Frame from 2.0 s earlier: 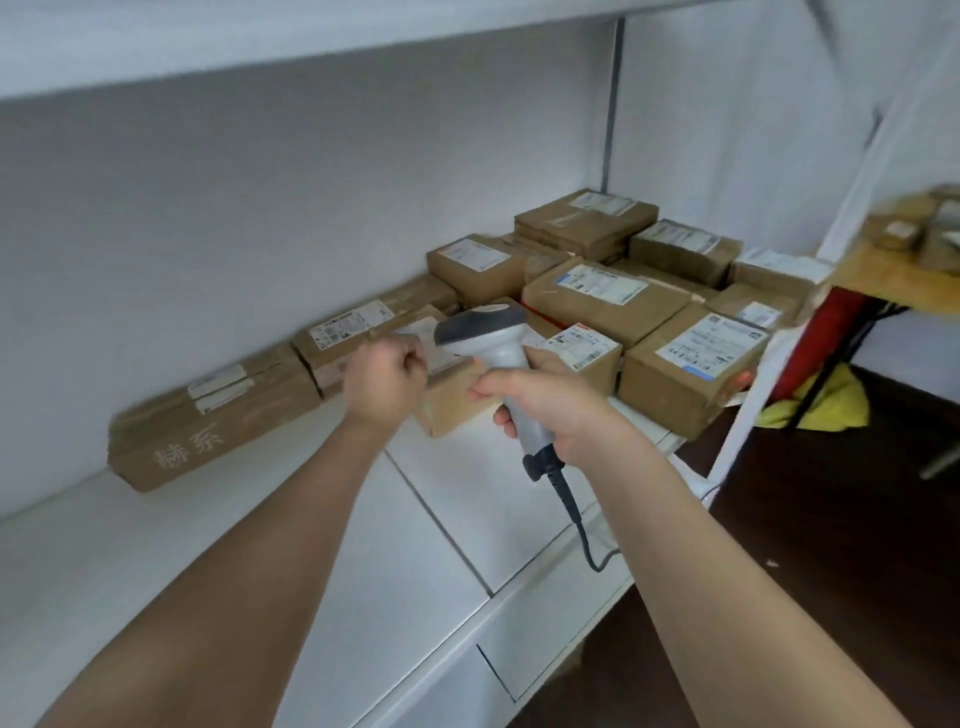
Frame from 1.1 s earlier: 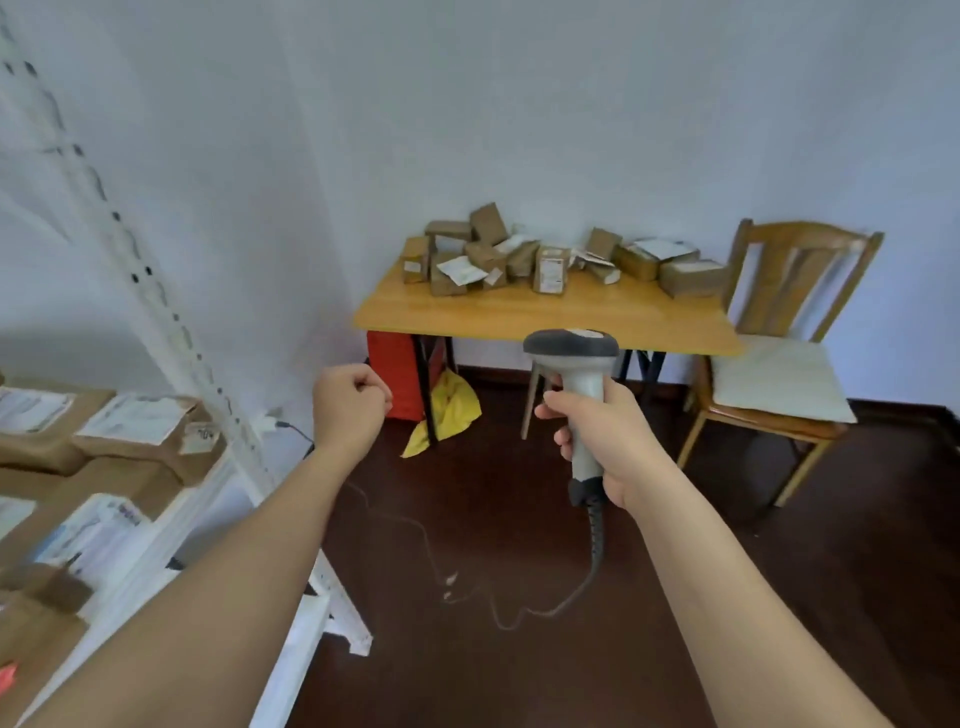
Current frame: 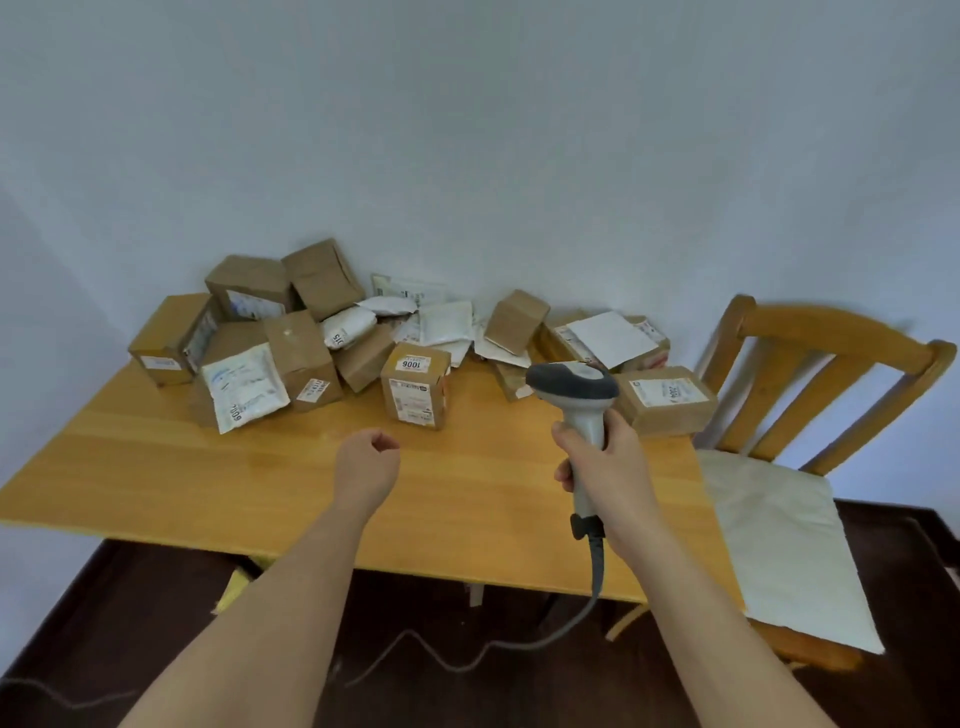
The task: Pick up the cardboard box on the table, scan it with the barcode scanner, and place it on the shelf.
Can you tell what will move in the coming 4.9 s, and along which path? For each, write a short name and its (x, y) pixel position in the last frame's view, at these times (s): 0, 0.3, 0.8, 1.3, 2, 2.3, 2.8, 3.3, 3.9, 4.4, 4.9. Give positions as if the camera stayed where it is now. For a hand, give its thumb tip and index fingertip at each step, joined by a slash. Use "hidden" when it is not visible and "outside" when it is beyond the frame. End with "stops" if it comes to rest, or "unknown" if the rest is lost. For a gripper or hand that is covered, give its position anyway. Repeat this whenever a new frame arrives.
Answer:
grey corded barcode scanner: (582, 419) (531, 359) (489, 361) (467, 362) (460, 368) (463, 370) (464, 356) (491, 342) (492, 329) (483, 381) (398, 426)
small cardboard box with 1006 sticker: (415, 384) (415, 384) (427, 384) (403, 440) (425, 436) (409, 435) (406, 436) (405, 436) (405, 435) (408, 435) (331, 472)
left hand: (386, 452)/(401, 446) (395, 394)/(393, 357) (417, 386)/(411, 364) (382, 413)/(348, 419) (411, 427)/(360, 444) (386, 428)/(347, 419) (435, 447)/(402, 449) (430, 449)/(402, 452) (428, 446)/(399, 454) (422, 458)/(410, 449) (350, 492)/(323, 498)
right hand: (555, 422)/(559, 416) (512, 365)/(516, 357) (473, 366)/(476, 358) (454, 359)/(454, 368) (449, 366)/(445, 375) (454, 364)/(447, 371) (455, 351)/(447, 362) (481, 333)/(475, 350) (484, 318)/(475, 335) (463, 395)/(467, 385) (377, 470)/(378, 428)

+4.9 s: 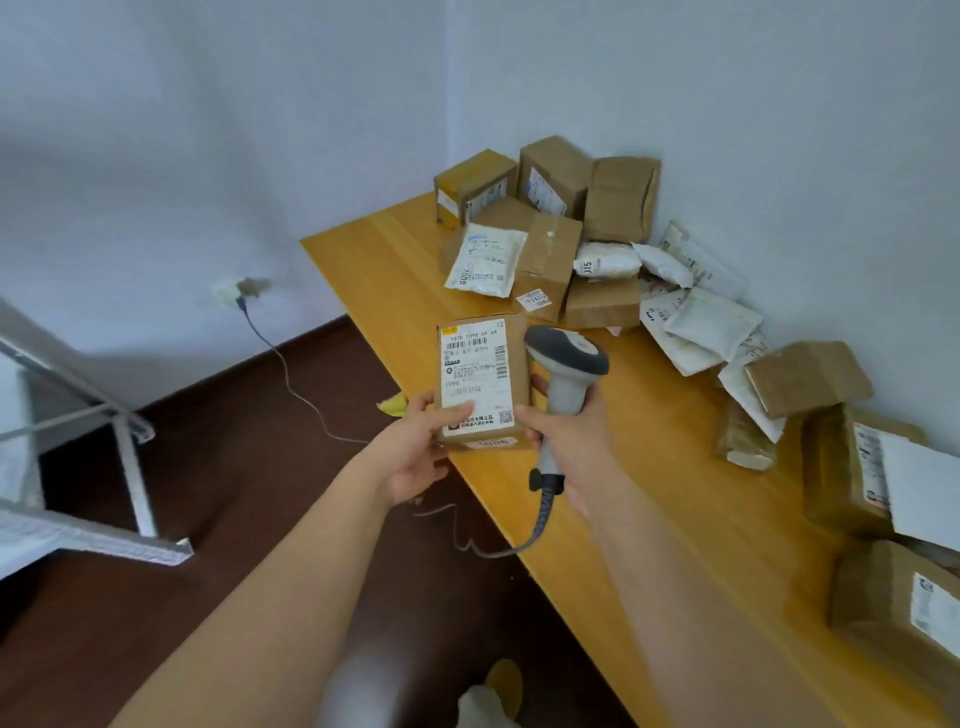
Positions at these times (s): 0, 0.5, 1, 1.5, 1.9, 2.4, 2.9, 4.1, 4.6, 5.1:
grey corded barcode scanner: (566, 390) outside hidden hidden hidden hidden hidden hidden hidden outside
small cardboard box with 1006 sticker: (483, 381) outside hidden hidden hidden outside outside hidden hidden hidden
left hand: (480, 412)/(461, 397) outside unknown
right hand: (514, 414)/(546, 377) outside unknown

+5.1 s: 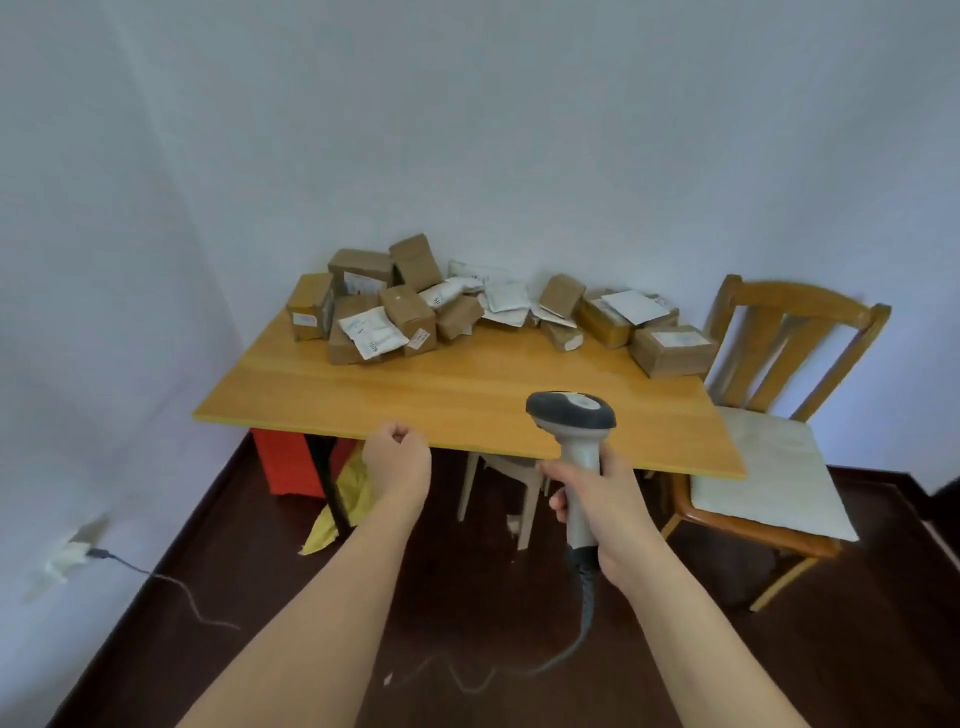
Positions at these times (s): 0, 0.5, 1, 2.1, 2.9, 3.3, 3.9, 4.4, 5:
grey corded barcode scanner: (578, 449) (534, 299) (515, 277) (528, 314) (540, 298) (541, 299) (475, 316) (300, 563) hidden
taped cardboard box with white label: (408, 317) (408, 317) (407, 304) (468, 381) (472, 389) (471, 390) (407, 343) outside hidden
left hand: (407, 441)/(414, 445) (425, 321)/(430, 317) (442, 306)/(395, 311) (468, 392)/(463, 403) (484, 395)/(469, 409) (483, 397)/(466, 406) (435, 361)/(406, 369) outside unknown
right hand: (542, 462)/(551, 443) (514, 308)/(520, 302) (502, 283)/(504, 283) (519, 306)/(518, 316) (530, 288)/(527, 303) (529, 294)/(528, 306) (455, 333)/(456, 318) (302, 632)/(272, 602) unknown

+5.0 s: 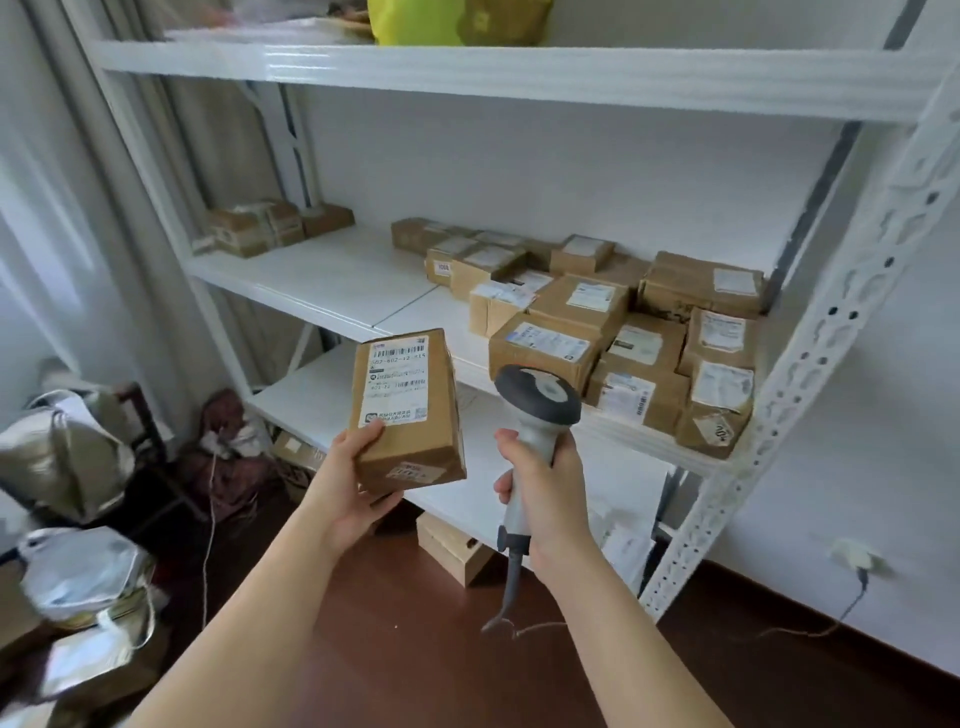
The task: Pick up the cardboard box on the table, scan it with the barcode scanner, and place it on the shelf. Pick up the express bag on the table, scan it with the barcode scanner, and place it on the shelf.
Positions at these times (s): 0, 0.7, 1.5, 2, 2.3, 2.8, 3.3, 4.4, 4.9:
grey corded barcode scanner: (537, 434) (468, 301) (458, 289) (481, 292) (478, 292) (511, 308) (790, 569) hidden hidden
taped cardboard box with white label: (406, 408) (404, 309) (426, 290) (444, 287) (443, 287) (419, 263) hidden hidden hidden
left hand: (387, 424)/(384, 426) (378, 298)/(375, 304) (417, 277)/(404, 280) (433, 271)/(422, 274) (431, 266)/(414, 271) (482, 265)/(498, 249) (748, 426)/(783, 414) unknown
right hand: (502, 436)/(512, 423) (453, 296)/(461, 290) (445, 288)/(453, 285) (467, 291)/(479, 289) (464, 293)/(475, 292) (499, 300)/(516, 298) (764, 534)/(787, 541) unknown

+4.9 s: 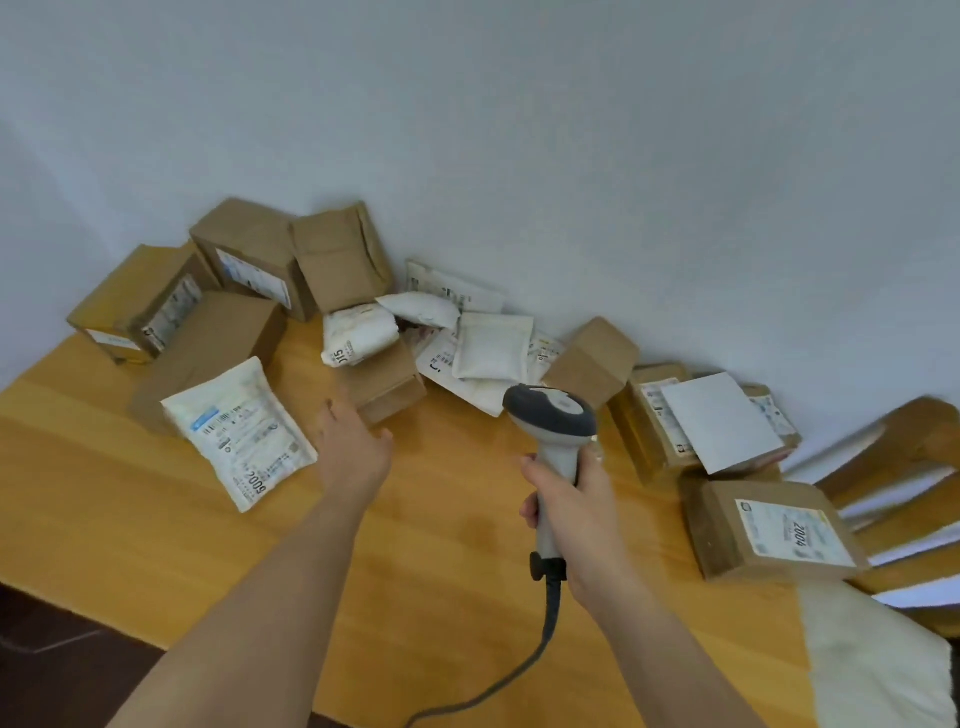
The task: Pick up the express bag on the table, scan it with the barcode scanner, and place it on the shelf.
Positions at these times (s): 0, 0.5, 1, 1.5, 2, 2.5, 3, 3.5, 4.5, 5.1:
grey corded barcode scanner: (557, 453) (552, 440) (502, 525) (513, 563) (492, 555) (470, 565) (486, 582) (496, 579) hidden hidden
flat cardboard box with 060 label: (381, 383) (397, 393) (396, 537) (352, 561) (368, 561) (419, 575) (418, 575) (416, 579) hidden hidden
left hand: (383, 428)/(341, 389) (403, 452)/(391, 394) (377, 635)/(401, 554) (340, 618)/(319, 611) (357, 625)/(283, 595) (411, 615)/(379, 633) (409, 617)/(383, 624) (407, 619)/(374, 610) unknown
right hand: (522, 454)/(531, 447) (524, 445)/(530, 443) (476, 516)/(477, 525) (483, 562)/(490, 564) (475, 546)/(472, 559) (461, 544)/(448, 566) (477, 556)/(463, 579) (461, 597)/(475, 572) unknown

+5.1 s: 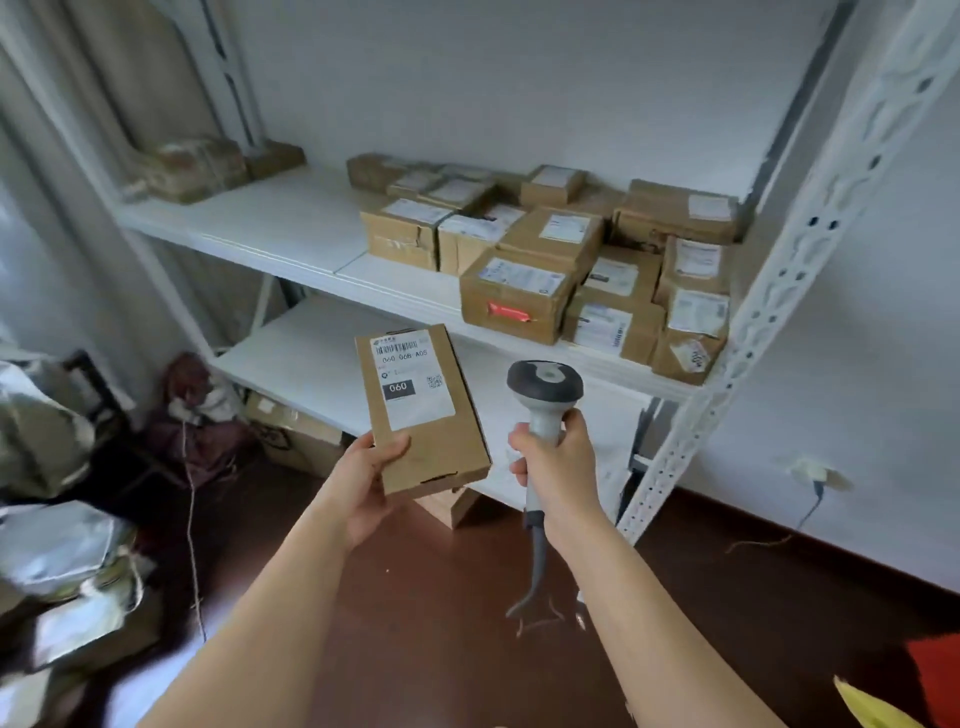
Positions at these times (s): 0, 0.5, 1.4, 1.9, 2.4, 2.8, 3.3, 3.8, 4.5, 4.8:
grey corded barcode scanner: (545, 420) (437, 267) (345, 208) (359, 193) (358, 188) (361, 190) (398, 178) (650, 358) outside hidden
flat cardboard box with 060 label: (422, 410) (341, 273) (310, 209) (337, 195) (354, 187) (356, 181) (356, 181) hidden hidden hidden
left hand: (411, 443)/(413, 428) (336, 290)/(338, 296) (309, 210)/(308, 229) (345, 201)/(338, 214) (358, 200)/(354, 193) (362, 204)/(370, 201) (406, 150)/(408, 138) (665, 273)/(675, 267) outside outside
right hand: (516, 436)/(531, 408) (418, 272)/(428, 261) (329, 212)/(340, 207) (343, 196)/(355, 192) (344, 190)/(356, 186) (345, 192)/(359, 189) (382, 177)/(400, 175) (621, 339)/(650, 344) outside outside

